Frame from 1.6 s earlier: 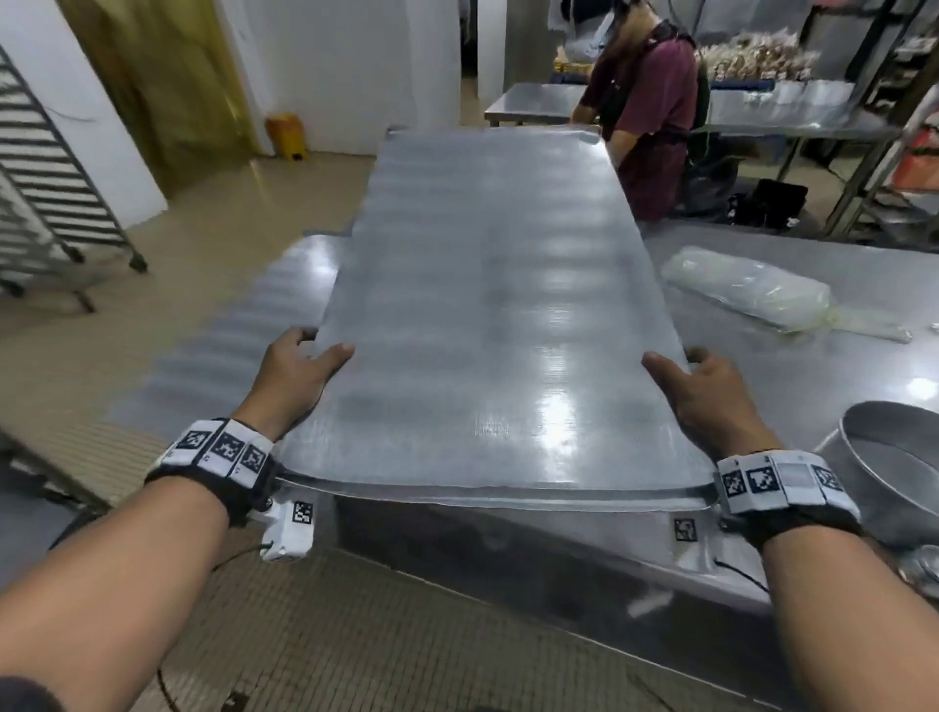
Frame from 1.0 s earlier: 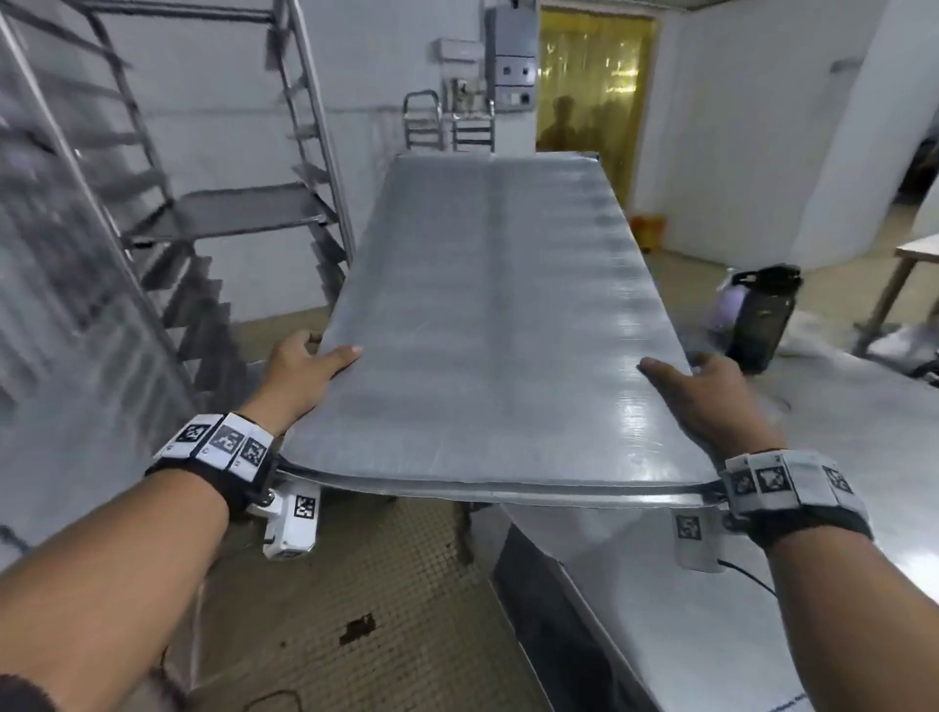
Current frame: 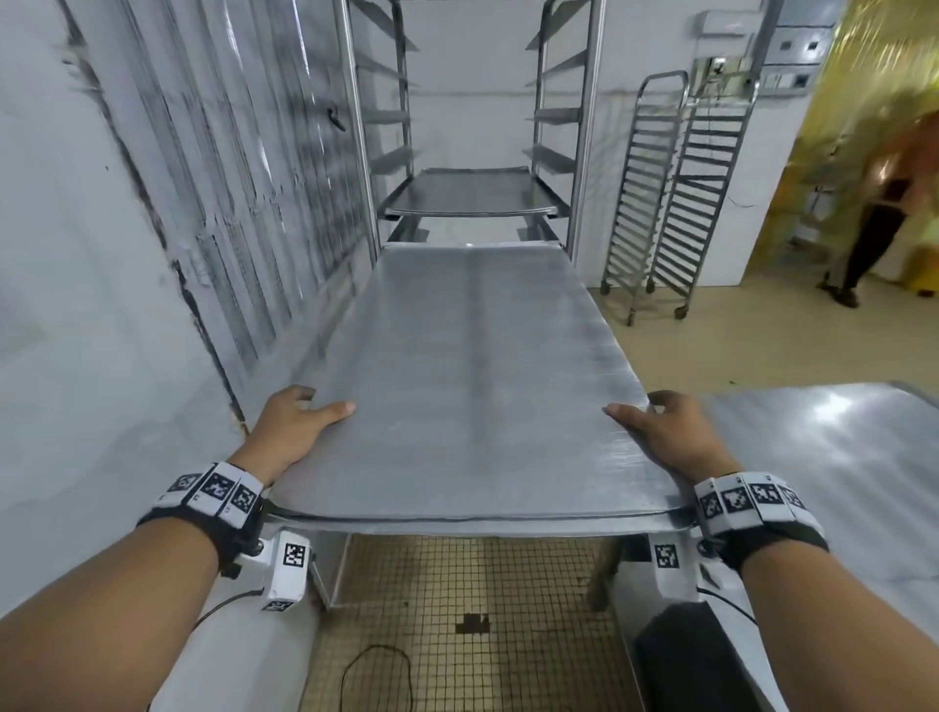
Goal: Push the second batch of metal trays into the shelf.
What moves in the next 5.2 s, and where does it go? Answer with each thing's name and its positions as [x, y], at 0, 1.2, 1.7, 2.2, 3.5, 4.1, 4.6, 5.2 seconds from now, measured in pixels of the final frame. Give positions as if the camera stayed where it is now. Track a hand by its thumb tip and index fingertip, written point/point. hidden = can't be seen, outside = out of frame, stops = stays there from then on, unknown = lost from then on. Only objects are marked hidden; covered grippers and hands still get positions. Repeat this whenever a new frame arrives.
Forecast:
stack of flat metal trays: [477, 370] [477, 293] [474, 268] [474, 252] [474, 241] [466, 238] [462, 236] [458, 237]
left hand: [353, 405]/[331, 398] [403, 319]/[373, 325] [406, 292]/[390, 290] [412, 267]/[408, 269] [459, 297]/[453, 294] [455, 279]/[451, 274] [457, 260]/[454, 259] [473, 278]/[462, 255]
right hand: [613, 406]/[636, 412] [559, 316]/[580, 324] [548, 288]/[565, 291] [542, 264]/[562, 268] [497, 292]/[502, 291] [492, 277]/[496, 272] [486, 256]/[491, 258] [495, 281]/[504, 271]

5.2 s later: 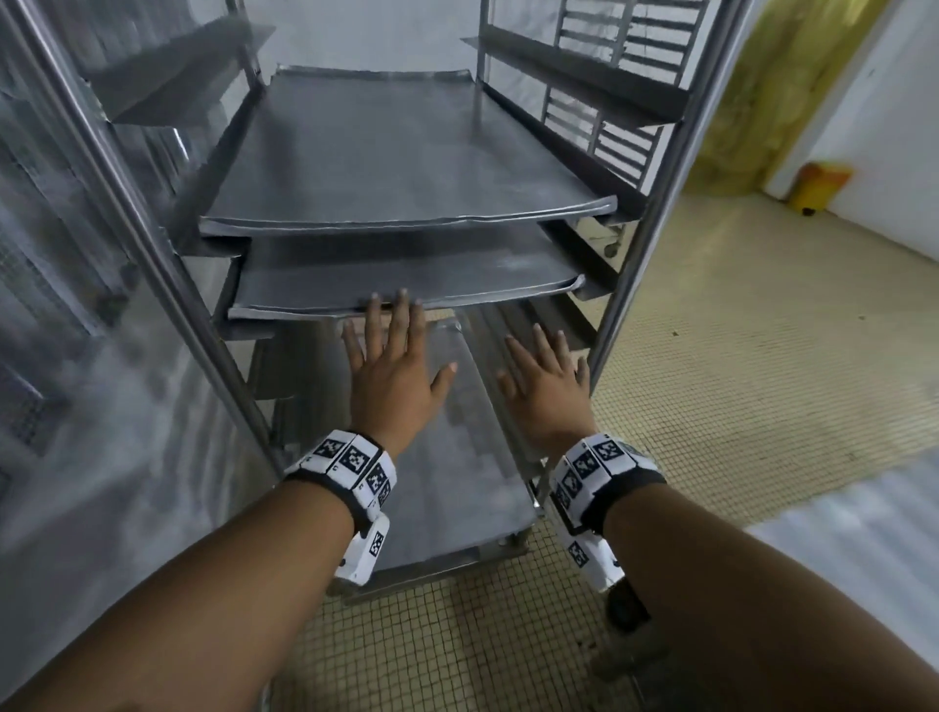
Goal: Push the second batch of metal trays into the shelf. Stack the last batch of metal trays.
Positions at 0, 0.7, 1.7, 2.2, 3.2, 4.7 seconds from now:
stack of flat metal trays: [866, 558] [866, 558] outside outside outside outside
left hand: [451, 360]/[417, 306] [896, 677]/[874, 619] [876, 531]/[841, 493] [895, 532]/[892, 520] outside outside
right hand: [502, 368]/[510, 333] outside outside outside outside outside

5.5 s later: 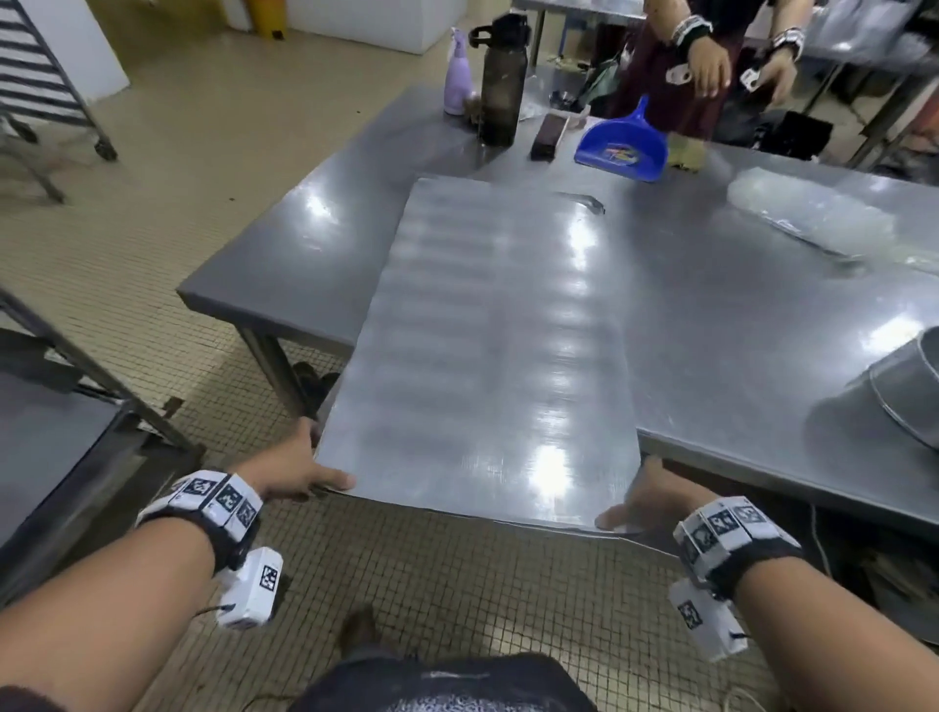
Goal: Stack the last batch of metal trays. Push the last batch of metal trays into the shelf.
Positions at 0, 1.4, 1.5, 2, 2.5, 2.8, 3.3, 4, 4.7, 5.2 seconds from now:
stack of flat metal trays: [496, 330] [505, 345] [509, 343] [432, 269] [283, 128] [261, 107] [118, 232] outside outside outside
left hand: [353, 482]/[322, 434] [373, 358]/[347, 366] [380, 357]/[348, 365] [302, 309]/[269, 324] [120, 190]/[78, 223] [73, 221]/[36, 242] outside outside outside outside
right hand: [595, 528]/[642, 481] [644, 395]/[652, 420] [642, 395]/[657, 414] [565, 286]/[583, 306] [444, 143]/[458, 155] [427, 106]/[433, 119] [320, 163]/[326, 167] [191, 330]/[218, 325] [80, 310]/[120, 306] outside/[16, 270]

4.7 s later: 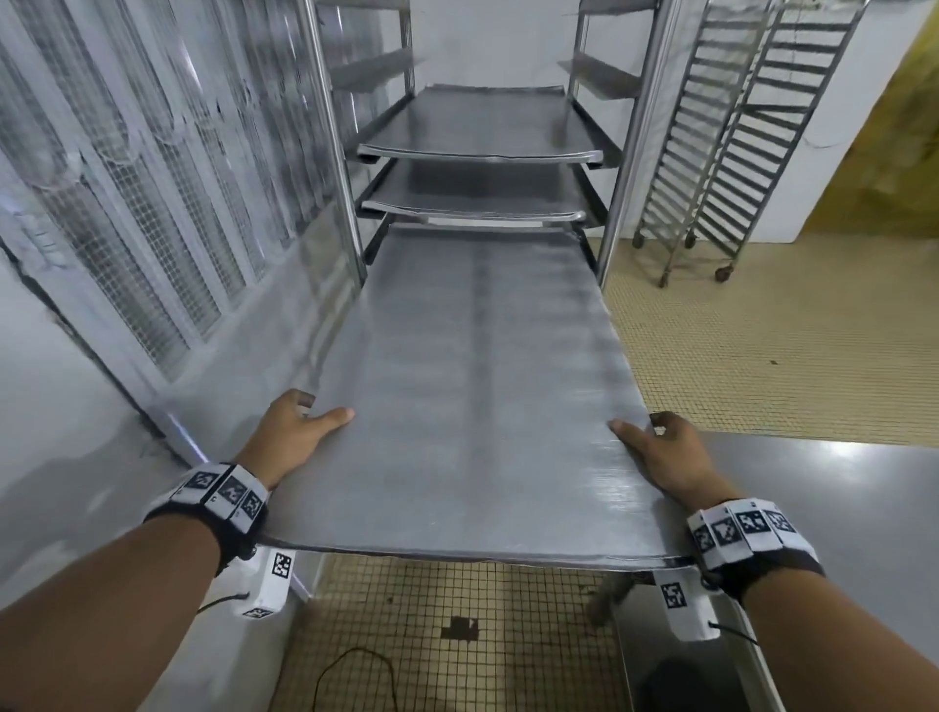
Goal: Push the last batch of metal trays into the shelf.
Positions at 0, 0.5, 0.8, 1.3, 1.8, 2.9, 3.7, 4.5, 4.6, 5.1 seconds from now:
stack of flat metal trays: [478, 374] [482, 338] [482, 325] [484, 309] [483, 305] [478, 281] [479, 278] [481, 282] [480, 283] [479, 275]
left hand: [356, 413]/[319, 406] [384, 351]/[351, 353] [388, 315]/[366, 316] [397, 270]/[388, 279] [401, 268]/[372, 274] [420, 322]/[420, 323] [429, 278]/[433, 275] [430, 263]/[433, 259] [430, 263]/[432, 259] [405, 282]/[397, 269]
right hand: [614, 420]/[633, 433] [594, 350]/[612, 358] [578, 317]/[597, 325] [562, 276]/[571, 280] [564, 271]/[587, 273] [553, 325]/[548, 322] [540, 278]/[538, 274] [534, 262]/[532, 259] [534, 262]/[533, 259] [559, 280]/[568, 272]

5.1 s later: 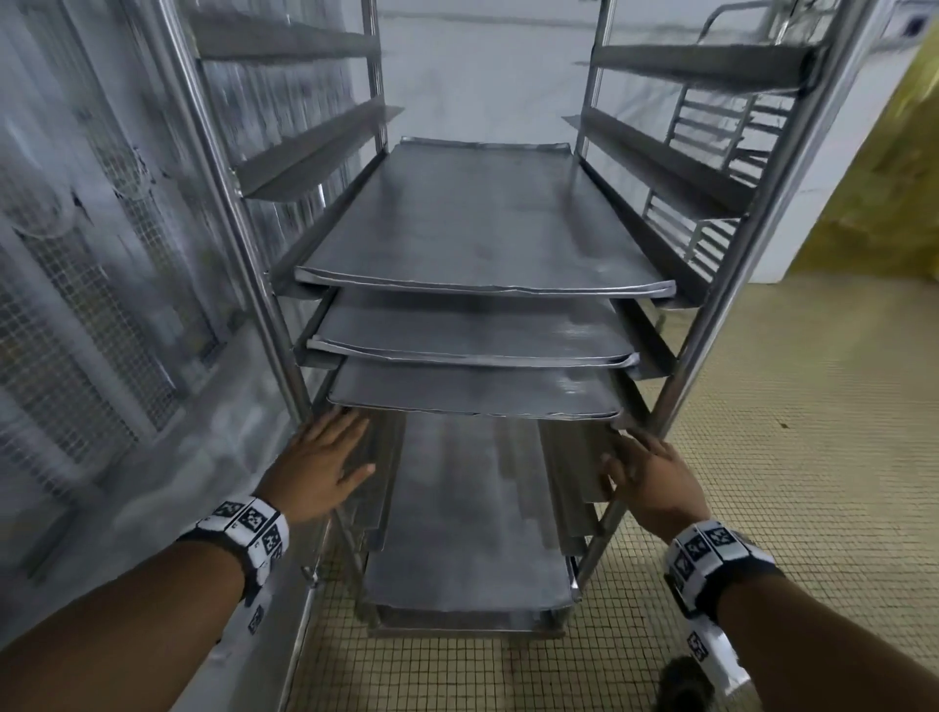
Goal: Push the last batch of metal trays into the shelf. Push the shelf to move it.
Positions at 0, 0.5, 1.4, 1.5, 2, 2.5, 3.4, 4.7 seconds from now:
tall steel wheeled tray shelf: [478, 291] [484, 239] [493, 217] [493, 216] [495, 206] [485, 185] [496, 162] [537, 151]
left hand: [373, 465]/[363, 422] [258, 204]/[230, 216] [185, 16]/[176, 62] [189, 16]/[181, 64] [214, 22]/[207, 70] [263, 33]/[253, 65] [331, 38]/[320, 62] [398, 35]/[381, 60]
right hand: [607, 456]/[612, 431] [748, 228]/[768, 244] [825, 64]/[818, 111] [825, 63]/[815, 108] [802, 63]/[791, 106] [745, 54]/[740, 98] [703, 60]/[703, 89] [711, 62]/[708, 89]

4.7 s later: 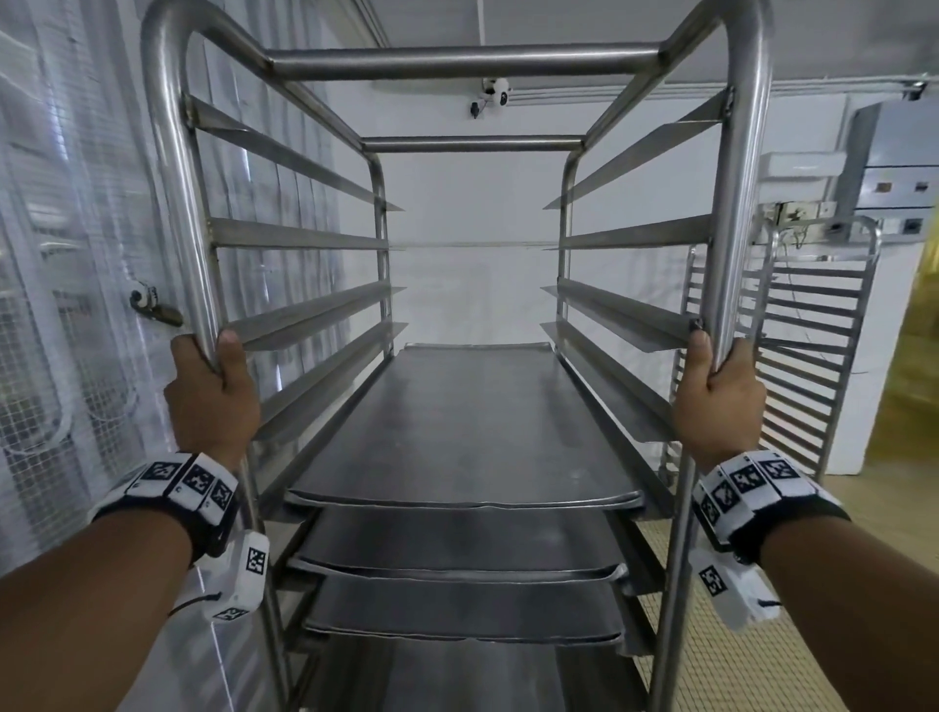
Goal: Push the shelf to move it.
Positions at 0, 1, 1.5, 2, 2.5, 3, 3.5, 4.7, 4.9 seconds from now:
tall steel wheeled tray shelf: [469, 437] [474, 364] [514, 347] [526, 335] [503, 323] [487, 317] [492, 312] [512, 300] [509, 297]
left hand: [219, 331]/[214, 354] [332, 299]/[326, 312] [395, 293]/[385, 309] [421, 290]/[409, 302] [413, 284]/[403, 293] [406, 281]/[401, 290] [417, 279]/[411, 288] [450, 274]/[444, 282] [452, 273]/[447, 281]
right hand: [705, 334]/[712, 362] [620, 304]/[634, 325] [645, 295]/[654, 311] [636, 288]/[643, 303] [604, 284]/[611, 297] [580, 283]/[587, 294] [574, 281]/[579, 293] [577, 275]/[582, 283] [573, 274]/[578, 282]

